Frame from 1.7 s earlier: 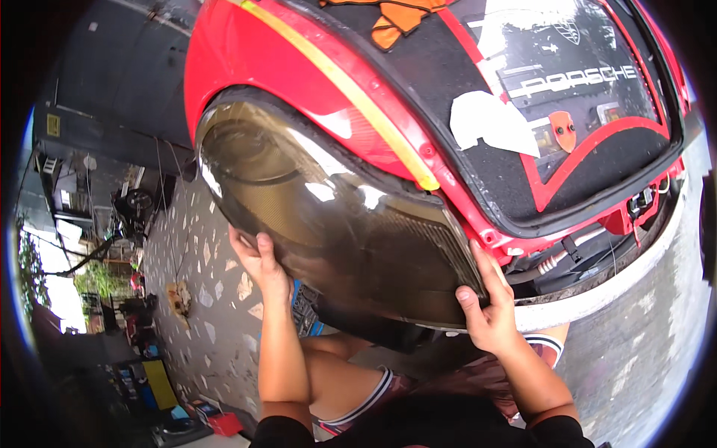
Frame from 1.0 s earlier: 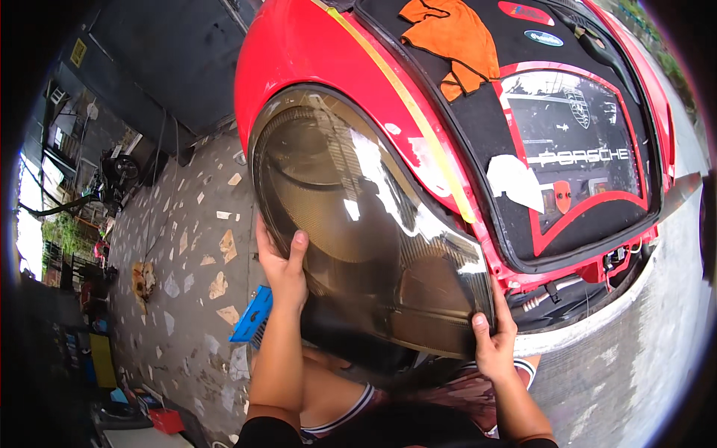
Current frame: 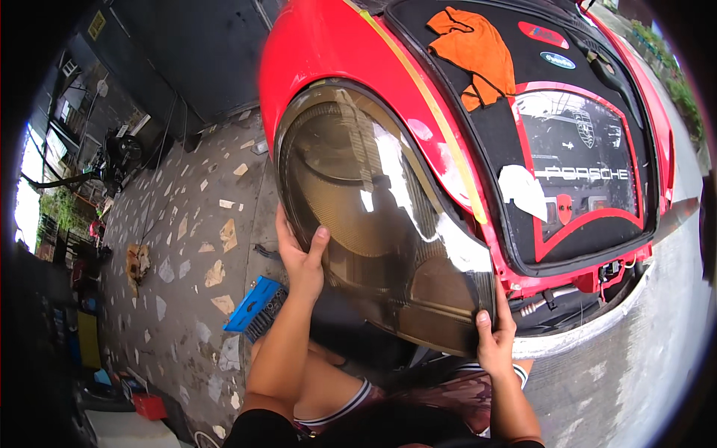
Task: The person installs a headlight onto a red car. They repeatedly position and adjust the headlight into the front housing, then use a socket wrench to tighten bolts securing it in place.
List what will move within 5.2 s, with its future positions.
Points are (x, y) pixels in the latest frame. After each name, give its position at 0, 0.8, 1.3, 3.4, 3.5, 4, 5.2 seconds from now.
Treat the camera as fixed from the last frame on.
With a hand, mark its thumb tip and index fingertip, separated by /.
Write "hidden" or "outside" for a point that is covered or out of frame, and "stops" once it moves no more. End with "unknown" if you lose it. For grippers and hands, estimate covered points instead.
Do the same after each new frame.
smoked-lens headlight assembly: (381, 222) (384, 264) (431, 257) (526, 196) (526, 188) (522, 195) (467, 189)
left hand: (323, 224)/(286, 197) (328, 309)/(304, 293) (360, 340)/(336, 315) (355, 228)/(392, 230) (355, 240)/(383, 226) (343, 238)/(363, 223) (304, 262)/(323, 227)
right hand: (480, 309)/(496, 275) (494, 387)/(512, 356) (520, 370)/(521, 364) (591, 371)/(590, 368) (593, 376)/(593, 373) (595, 374)/(594, 371) (605, 319)/(600, 314)

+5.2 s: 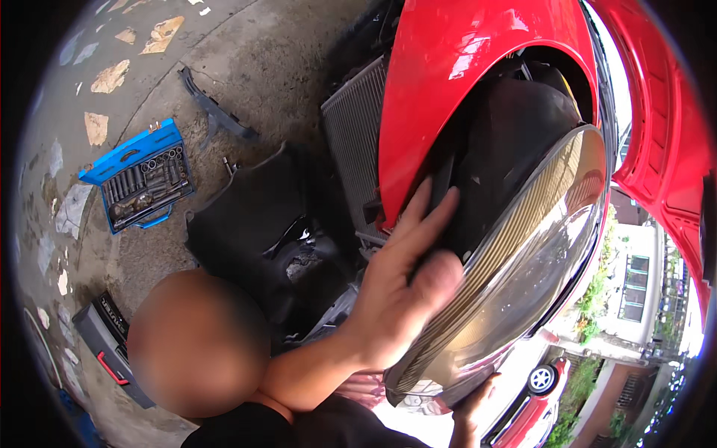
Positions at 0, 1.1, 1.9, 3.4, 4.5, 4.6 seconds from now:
smoked-lens headlight assembly: (510, 241) (481, 210) (476, 217) (461, 227) (440, 233) (441, 235)
left hand: (486, 280)/(451, 194) (475, 145)/(431, 63) (458, 117)/(421, 47) (435, 117)/(391, 53) (444, 58)/(387, 18) (444, 60)/(387, 18)
right hand: (493, 377)/(479, 367) (462, 324)/(460, 317) (462, 313)/(460, 313) (450, 329)/(450, 313) (447, 347)/(465, 315) (447, 348)/(466, 316)

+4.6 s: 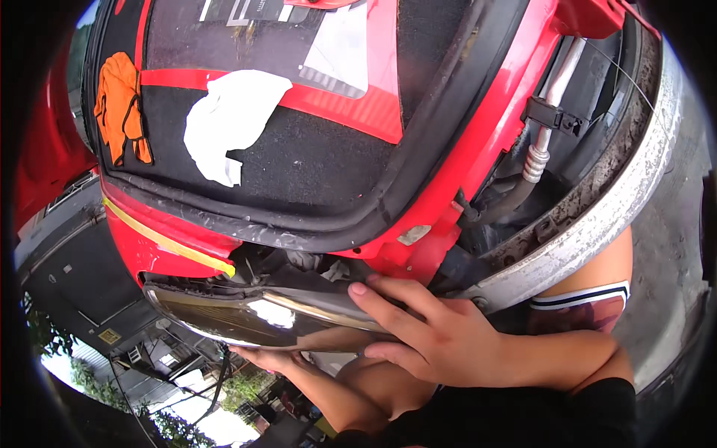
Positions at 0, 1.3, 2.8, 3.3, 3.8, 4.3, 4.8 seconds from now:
smoked-lens headlight assembly: (278, 316) (268, 326) (277, 315) (265, 314) (261, 299) (269, 305) (276, 313)
left hand: (230, 349)/(232, 323) (220, 350)/(219, 325) (222, 351)/(224, 328) (221, 339)/(218, 320) (228, 332)/(227, 317) (228, 335)/(225, 320) (223, 351)/(226, 322)
right hand: (370, 349)/(352, 282) (361, 359)/(341, 288) (372, 357)/(356, 288) (369, 354)/(327, 307) (386, 335)/(357, 285) (368, 341)/(348, 282) (370, 352)/(346, 290)

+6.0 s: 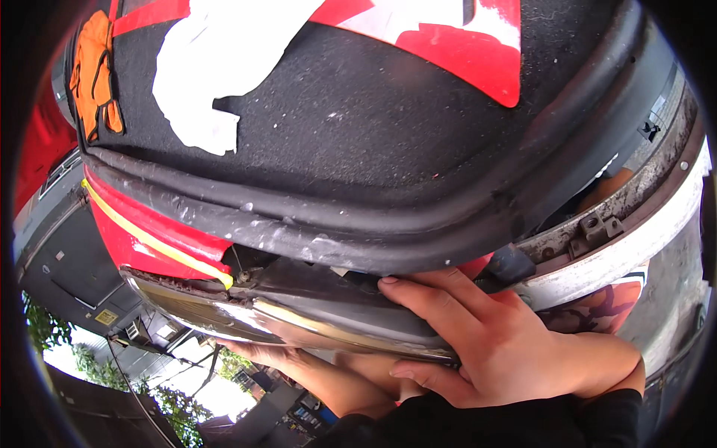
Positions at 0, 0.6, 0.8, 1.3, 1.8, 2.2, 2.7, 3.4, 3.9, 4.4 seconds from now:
smoked-lens headlight assembly: (294, 316) (295, 329) (290, 330) (285, 320) (292, 314) (288, 298) (289, 279) (282, 307) (292, 325) (267, 318)
right hand: (404, 370)/(394, 283) (400, 375)/(394, 302) (401, 377)/(400, 301) (393, 371)/(385, 288) (395, 366)/(384, 271) (391, 352)/(408, 266) (385, 347)/(402, 266) (398, 366)/(407, 283) (392, 381)/(396, 296) (344, 295)/(322, 298)

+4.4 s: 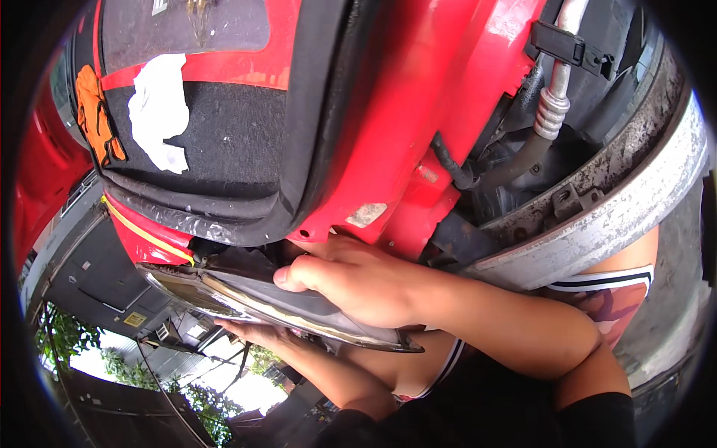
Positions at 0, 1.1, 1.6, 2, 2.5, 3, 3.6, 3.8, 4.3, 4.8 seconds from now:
smoked-lens headlight assembly: (263, 305) (253, 320) (301, 200) (277, 316) (266, 317) (268, 312) (284, 316) (282, 316) (284, 315) (264, 283)
left hand: (216, 323)/(219, 293) (218, 330)/(214, 300) (230, 318)/(225, 295) (297, 295)/(270, 272) (287, 293)/(273, 274) (284, 295)/(271, 291) (283, 310)/(263, 293) (290, 304)/(271, 284) (286, 297)/(268, 273) (298, 319)/(281, 283)
right hand: (283, 275)/(285, 281) (346, 311)/(299, 265) (351, 289)/(333, 262) (337, 334)/(307, 289) (310, 339)/(303, 317) (288, 299)/(248, 319) (290, 322)/(250, 323) (287, 323)/(249, 321) (289, 328)/(251, 321) (187, 299)/(147, 235)

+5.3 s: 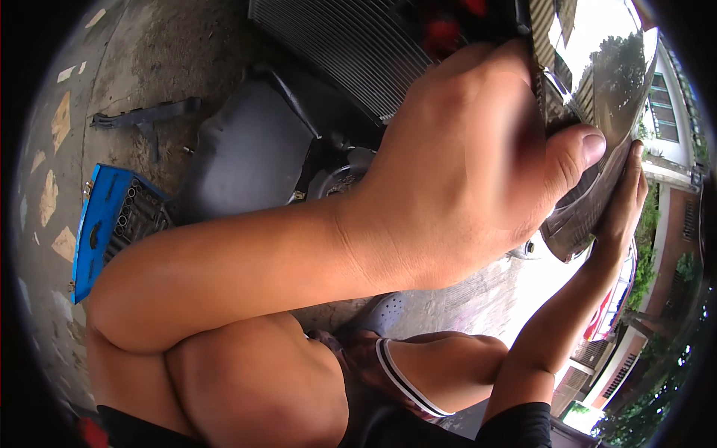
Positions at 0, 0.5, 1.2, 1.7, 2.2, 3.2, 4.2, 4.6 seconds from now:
smoked-lens headlight assembly: (592, 106) (581, 98) (593, 87) (598, 82) (625, 96) (631, 72) (632, 54) (621, 61)
left hand: (582, 149)/(545, 122) (557, 170)/(507, 142) (553, 170)/(471, 147) outside (516, 79)/(528, 30) (541, 61)/(499, 11) outside/(574, 75) (551, 50)/(573, 77)
right hand: (639, 142)/(615, 134) (632, 140)/(606, 133) (639, 143)/(616, 138) (523, 188)/(619, 150) (558, 207)/(641, 181) (565, 217)/(645, 192) (570, 222)/(650, 183) (573, 217)/(648, 186)

